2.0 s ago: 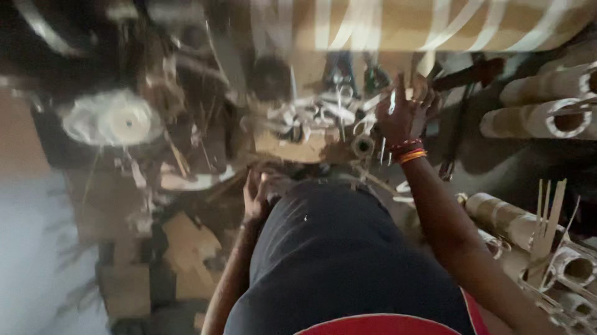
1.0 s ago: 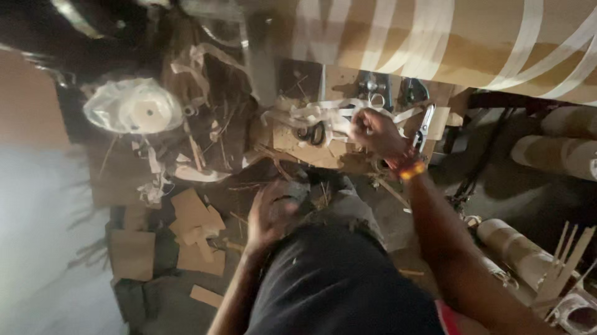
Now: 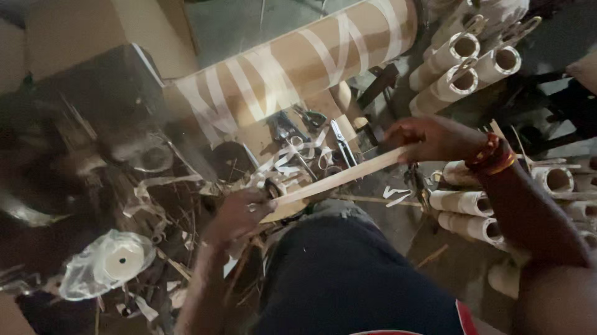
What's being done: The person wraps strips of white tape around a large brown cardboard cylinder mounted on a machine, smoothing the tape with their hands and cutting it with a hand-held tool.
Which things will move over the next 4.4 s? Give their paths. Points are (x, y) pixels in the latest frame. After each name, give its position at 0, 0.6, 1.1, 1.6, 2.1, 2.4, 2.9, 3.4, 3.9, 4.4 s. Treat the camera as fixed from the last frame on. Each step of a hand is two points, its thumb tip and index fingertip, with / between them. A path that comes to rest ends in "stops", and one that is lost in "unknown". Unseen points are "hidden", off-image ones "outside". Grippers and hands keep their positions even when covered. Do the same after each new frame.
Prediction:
long white tape strip: (336, 180) (389, 119) (366, 92) (350, 61) (349, 62) (344, 62) (334, 61) (345, 54) (341, 55) (341, 52)
left hand: (275, 204)/(267, 207) (364, 137)/(357, 140) (308, 144)/(299, 155) (301, 89)/(278, 95) (310, 83)/(284, 91) (317, 77)/(293, 87) (309, 74)/(284, 85) (310, 72)/(286, 84) (308, 76)/(286, 87) (301, 73)/(280, 86)
right hand: (399, 164)/(384, 145) (433, 97)/(420, 82) (455, 30)/(457, 11) (437, 13)/outside (440, 8)/outside (427, 10)/outside (417, 16)/(417, 15) (436, 43)/(454, 21) (404, 56)/(418, 18) (402, 59)/(422, 21)

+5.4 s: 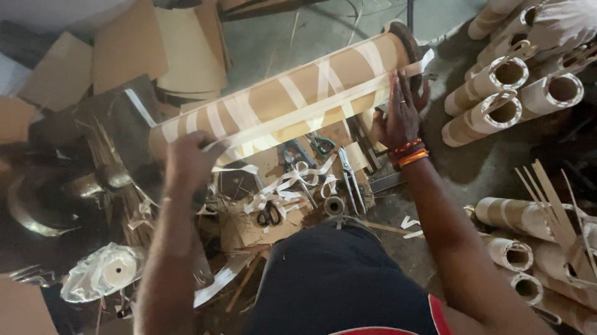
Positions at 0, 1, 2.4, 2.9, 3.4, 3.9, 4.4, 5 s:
long white tape strip: (298, 115) (288, 116) (285, 116) (281, 115) (282, 116) (280, 115) (278, 114) (279, 107)
left hand: (228, 144)/(219, 146) (196, 149)/(186, 154) (194, 151)/(180, 152) (187, 152)/(179, 151) (191, 153)/(184, 155) (182, 154)/(179, 159) (164, 162)/(165, 167) (151, 167)/(152, 166)
right hand: (379, 114)/(397, 76) (371, 110)/(393, 72) (300, 148)/(301, 114) (276, 154)/(274, 121) (261, 162)/(254, 128) (239, 181)/(223, 147) (220, 192)/(199, 161) (200, 187)/(174, 156)

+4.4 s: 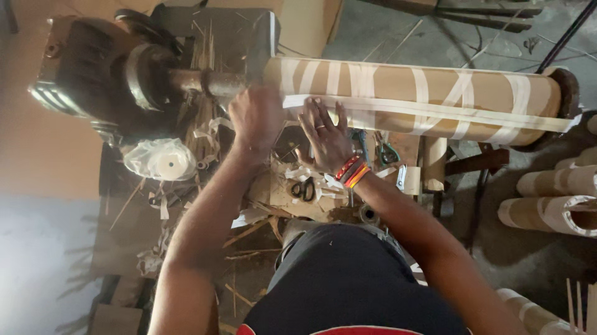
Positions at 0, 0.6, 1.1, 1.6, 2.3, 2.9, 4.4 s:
long white tape strip: (403, 107) (408, 102) (408, 99) (420, 100) (419, 100) (409, 100) (401, 106)
left hand: (273, 95)/(271, 100) (260, 92)/(260, 92) (266, 91)/(257, 82) (271, 91)/(260, 75) (281, 88)/(279, 82) (278, 90)/(272, 93) (321, 136)/(306, 128)
right hand: (299, 149)/(302, 111) (284, 134)/(281, 94) (282, 117)/(295, 70) (277, 117)/(298, 74) (274, 120)/(295, 75) (276, 125)/(300, 76) (288, 77)/(287, 30)

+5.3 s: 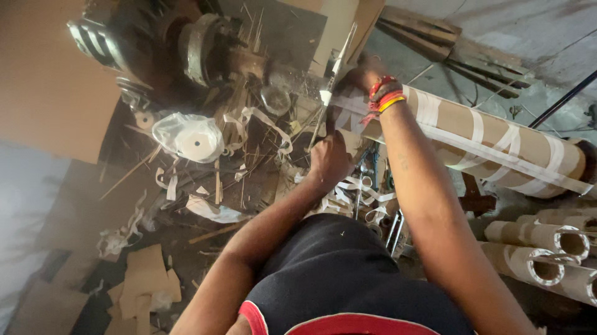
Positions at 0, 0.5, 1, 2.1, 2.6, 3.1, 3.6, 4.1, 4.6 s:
long white tape strip: (452, 140) (447, 140) (449, 136) (417, 146) (409, 147) (409, 147) (424, 143) (416, 127) (423, 119)
large brown cardboard cylinder wrapped in white tape: (462, 137) (462, 137) (462, 137) (462, 137) (462, 137) (462, 137) (455, 107) (452, 111) (454, 112)
left hand: (349, 155)/(337, 140) (349, 151)/(339, 141) (340, 153)/(334, 146) (345, 155)/(346, 114) (325, 161)/(325, 140) (251, 93)/(250, 51) (259, 76)/(267, 57) (266, 67)/(273, 52) (279, 60)/(282, 50)
right hand: (339, 86)/(355, 63) (336, 94)/(346, 64) (360, 73)/(369, 40) (496, 193)/(542, 184) (521, 207)/(575, 198) (507, 190)/(537, 182) (520, 184)/(546, 182) (530, 193)/(538, 190) (535, 181)/(540, 196)

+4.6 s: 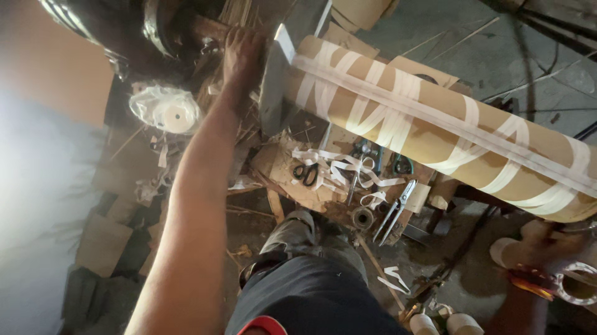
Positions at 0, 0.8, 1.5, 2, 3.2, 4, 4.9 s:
long white tape strip: (434, 117) (447, 99) (455, 100) hidden hidden hidden hidden
large brown cardboard cylinder wrapped in white tape: (438, 128) (436, 126) (437, 124) (427, 122) (363, 86) (440, 139) (420, 144)
left hand: (262, 43)/(265, 31) (265, 47)/(262, 45) (262, 51)/(261, 49) (262, 54)/(261, 46) (271, 22)/(265, 17) (260, 26)/(255, 31) (249, 40)/(244, 37)
right hand: (554, 213)/(559, 229) (568, 197)/(569, 197) outside/(589, 207) (555, 197)/(551, 196) (251, 147)/(264, 122) (280, 94)/(286, 87) (249, 99)/(269, 92)

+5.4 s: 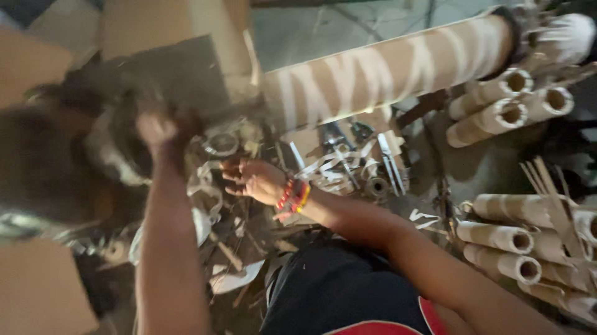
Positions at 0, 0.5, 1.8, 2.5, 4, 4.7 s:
large brown cardboard cylinder wrapped in white tape: (387, 73) (379, 72) (366, 74) (368, 70) (366, 67) (363, 72)
left hand: (185, 112)/(174, 116) (175, 105)/(167, 104) (158, 113)/(157, 114) (157, 117)/(156, 116) (155, 98)/(151, 111) (160, 104)/(157, 116)
right hand: (239, 172)/(231, 166) (450, 88)/(446, 59) (435, 89)/(451, 56) (448, 74)/(474, 41) (465, 84)/(487, 47) (429, 102)/(433, 67)

